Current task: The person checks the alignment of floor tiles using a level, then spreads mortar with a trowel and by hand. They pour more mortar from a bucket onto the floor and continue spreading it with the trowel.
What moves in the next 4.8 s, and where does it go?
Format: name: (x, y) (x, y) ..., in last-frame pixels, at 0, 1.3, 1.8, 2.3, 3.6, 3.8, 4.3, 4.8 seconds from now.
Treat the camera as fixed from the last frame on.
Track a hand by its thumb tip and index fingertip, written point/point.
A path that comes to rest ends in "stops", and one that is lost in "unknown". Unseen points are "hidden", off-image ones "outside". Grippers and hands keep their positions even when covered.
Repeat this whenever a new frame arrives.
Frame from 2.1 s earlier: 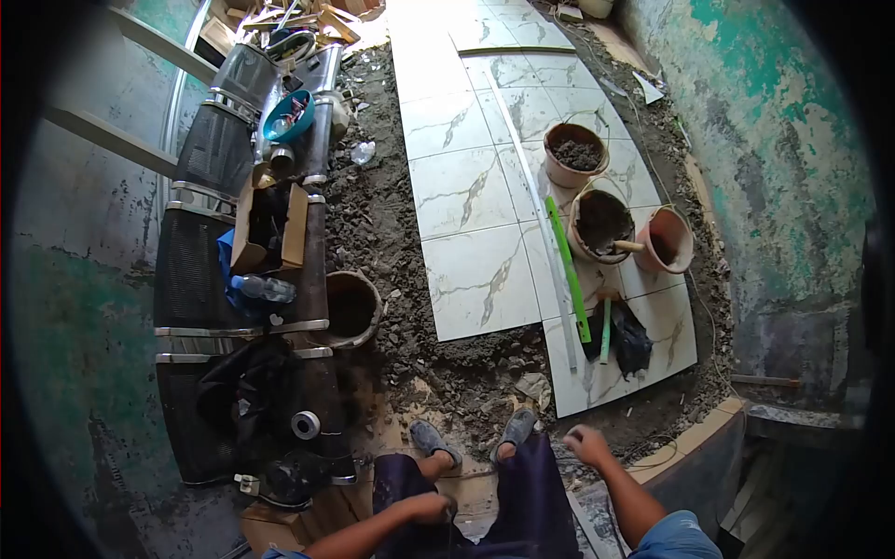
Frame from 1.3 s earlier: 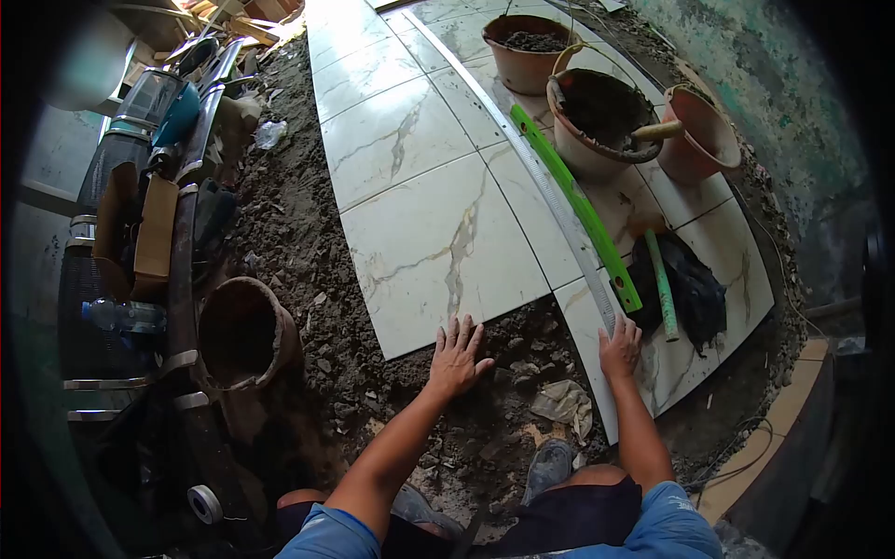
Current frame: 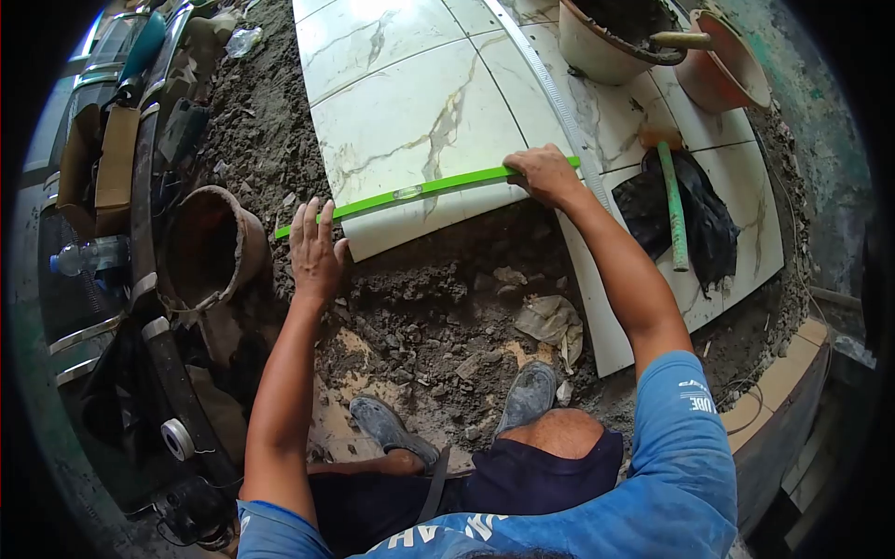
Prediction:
green spirit level: (411, 191) (453, 178) (458, 180) stops
left hand: (341, 239)/(326, 201) (379, 218)/(372, 188) (357, 226)/(355, 201) (351, 224)/(346, 216) stops
right hand: (513, 176)/(507, 166) (586, 210)/(604, 191) stops

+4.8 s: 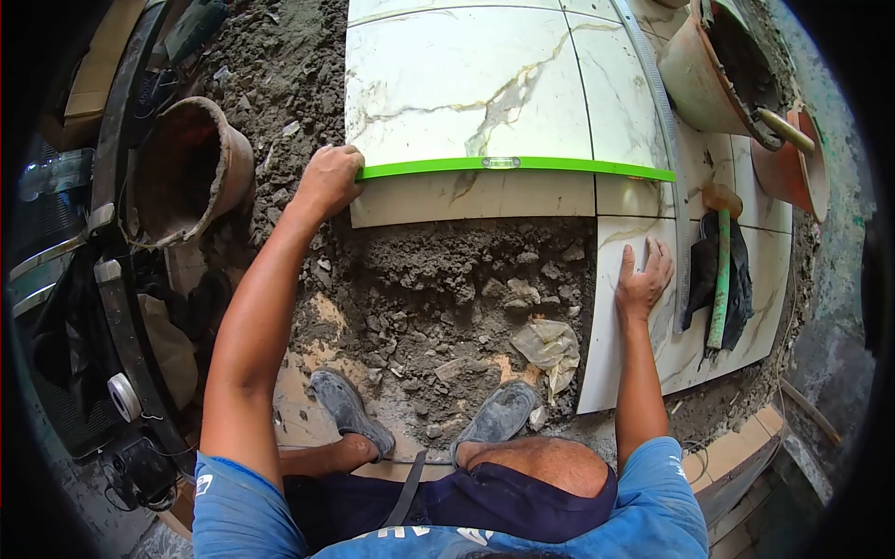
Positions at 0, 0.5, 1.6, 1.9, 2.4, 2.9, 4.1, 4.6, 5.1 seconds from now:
green spirit level: (501, 162) (500, 156) (658, 278) (612, 207) (531, 77) (490, 126) (496, 162) (486, 161) (485, 162)
left hand: (359, 182)/(354, 172) (351, 176)/(349, 166) (401, 217)/(369, 175) (404, 237)/(388, 201) (338, 280)/(336, 242) (318, 264)/(315, 219) (264, 351)/(256, 314) (249, 384)/(240, 349) (240, 400)/(230, 365)
right hand: (629, 248)/(652, 238) (628, 248)/(653, 239) (629, 380)/(656, 370) (611, 331)/(627, 311) (558, 113)/(564, 104) (544, 143)/(543, 125) (546, 175)/(544, 154) (537, 176)/(536, 156) (537, 176)/(536, 157)

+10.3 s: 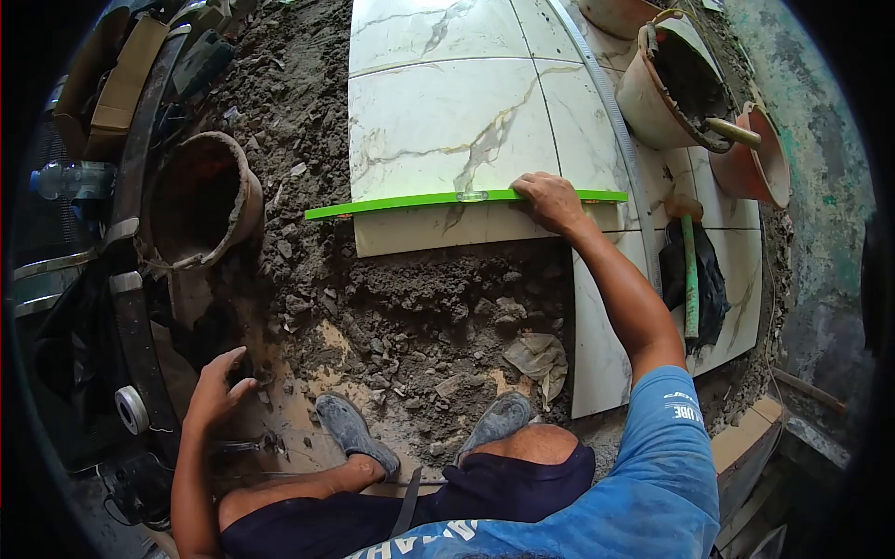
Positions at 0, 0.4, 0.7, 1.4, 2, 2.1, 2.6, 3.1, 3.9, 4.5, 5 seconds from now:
green spirit level: (471, 196) (472, 196) (473, 195) (474, 195) (480, 190) (478, 168) (452, 92) (444, 83) (444, 83) (457, 82) (459, 137)
left hand: (252, 385)/(241, 349) (250, 385)/(242, 349) (252, 384)/(242, 350) (250, 386)/(239, 352) (250, 389)/(239, 355) (251, 391)/(239, 356) (236, 416)/(222, 385) (235, 420)/(220, 390) (232, 403)/(220, 369) (229, 396)/(216, 362) (231, 390)/(218, 355)
right hand: (515, 205)/(517, 190) (515, 206)/(516, 191) (515, 203)/(515, 189) (513, 205)/(515, 189) (519, 202)/(521, 188) (517, 183)/(521, 170) (488, 109)/(492, 96) (484, 101)/(486, 83) (560, 121)/(598, 100) (572, 168)/(581, 154) (570, 240)/(580, 229)

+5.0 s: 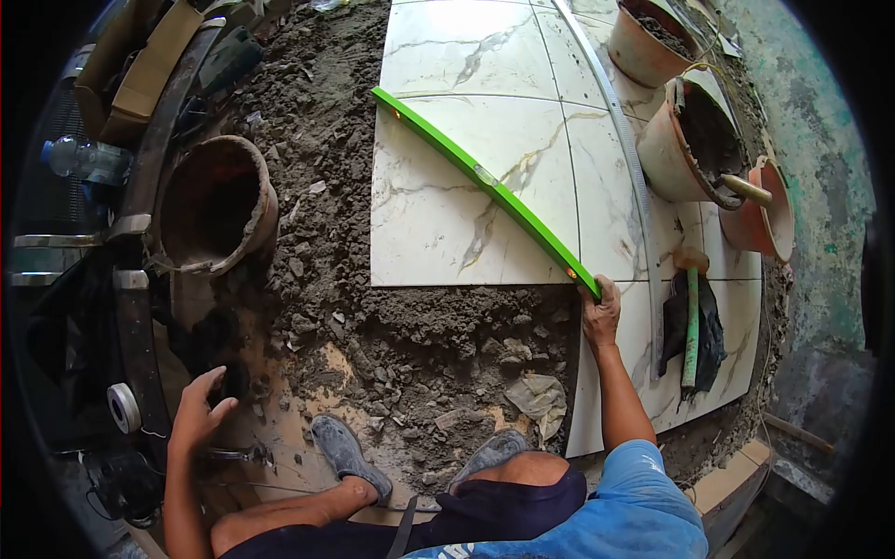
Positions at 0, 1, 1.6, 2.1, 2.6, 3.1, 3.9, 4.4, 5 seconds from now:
green spirit level: (484, 176) (481, 175) (480, 175) (482, 177) (483, 182) (483, 186) (507, 172) (504, 169) (485, 172)
left hand: (232, 406)/(221, 369) (234, 403)/(223, 366) (236, 395)/(228, 360) (241, 391)/(232, 356) (240, 391)/(233, 358) (233, 390)/(227, 358) (234, 417)/(226, 377) (218, 463)/(209, 422) (219, 430)/(212, 381)

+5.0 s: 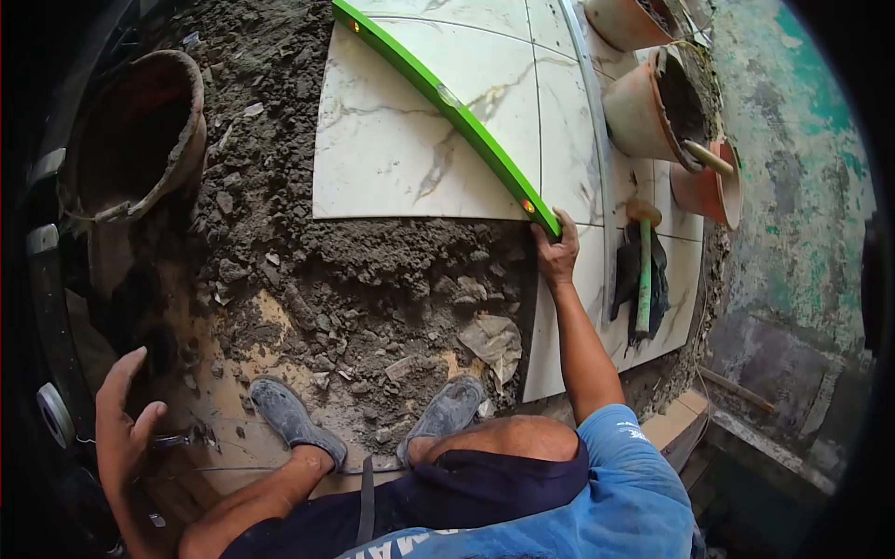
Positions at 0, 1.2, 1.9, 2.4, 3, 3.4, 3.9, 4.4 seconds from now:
left hand: (154, 423)/(137, 359) (292, 394)/(281, 384) (291, 396)/(280, 385) (291, 396)/(280, 386) (290, 396)/(281, 387) (291, 398)/(280, 388) (242, 251)/(233, 238) unknown
right hand: (536, 227)/(556, 210) (503, 181)/(513, 152) (492, 155)/(502, 137) (484, 150)/(495, 133) (444, 153)/(466, 146) (428, 151)/(457, 147) (561, 176)/(572, 173) (567, 178)/(573, 170)

